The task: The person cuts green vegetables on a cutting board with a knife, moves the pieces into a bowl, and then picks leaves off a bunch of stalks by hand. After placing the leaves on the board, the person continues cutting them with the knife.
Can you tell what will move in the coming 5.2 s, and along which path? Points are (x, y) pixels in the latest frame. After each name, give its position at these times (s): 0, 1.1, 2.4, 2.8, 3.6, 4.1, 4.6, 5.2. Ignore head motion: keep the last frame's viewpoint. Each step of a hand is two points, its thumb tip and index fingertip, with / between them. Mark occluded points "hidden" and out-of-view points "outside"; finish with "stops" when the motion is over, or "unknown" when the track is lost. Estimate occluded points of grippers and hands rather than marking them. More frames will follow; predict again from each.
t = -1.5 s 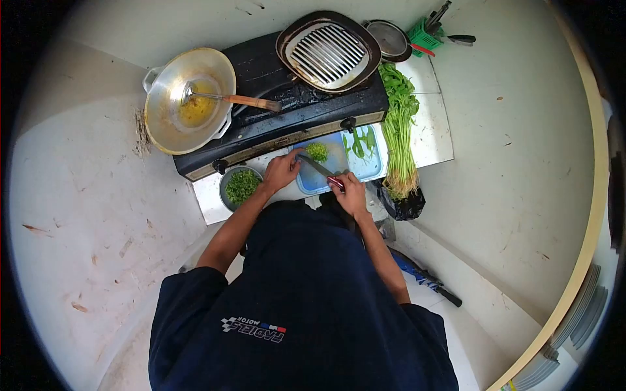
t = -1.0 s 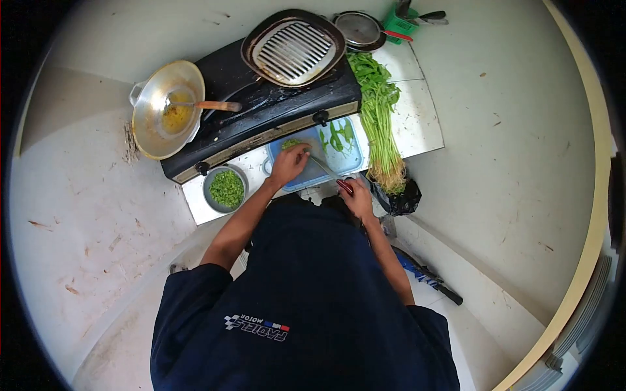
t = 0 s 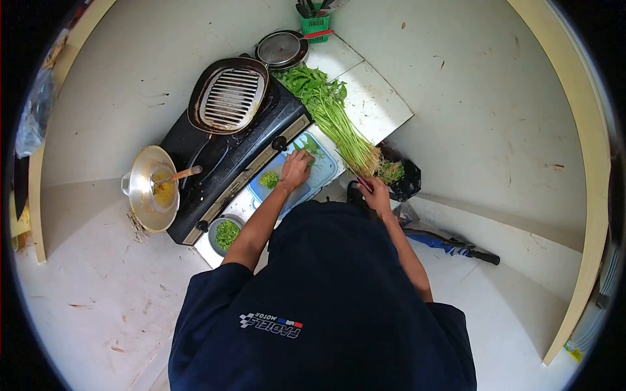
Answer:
red-handled kitchen knife: (356, 175) (353, 120) (289, 162) (282, 167) (281, 191) (284, 195) (278, 194) (279, 195)
small bunch of green leaves: (308, 151) (324, 164) (315, 190) (281, 199) (273, 199) stops
left hand: (306, 169)/(312, 161) (325, 154)/(328, 149) (304, 189)/(308, 185) (272, 194)/(275, 193) (269, 207)/(267, 202) stops
right hand: (360, 186)/(364, 180) (345, 143)/(342, 142) (301, 182)/(301, 180) (292, 180)/(300, 182) (293, 197)/(296, 190) (297, 200)/(301, 192) (291, 197)/(295, 189) (291, 200)/(295, 192)

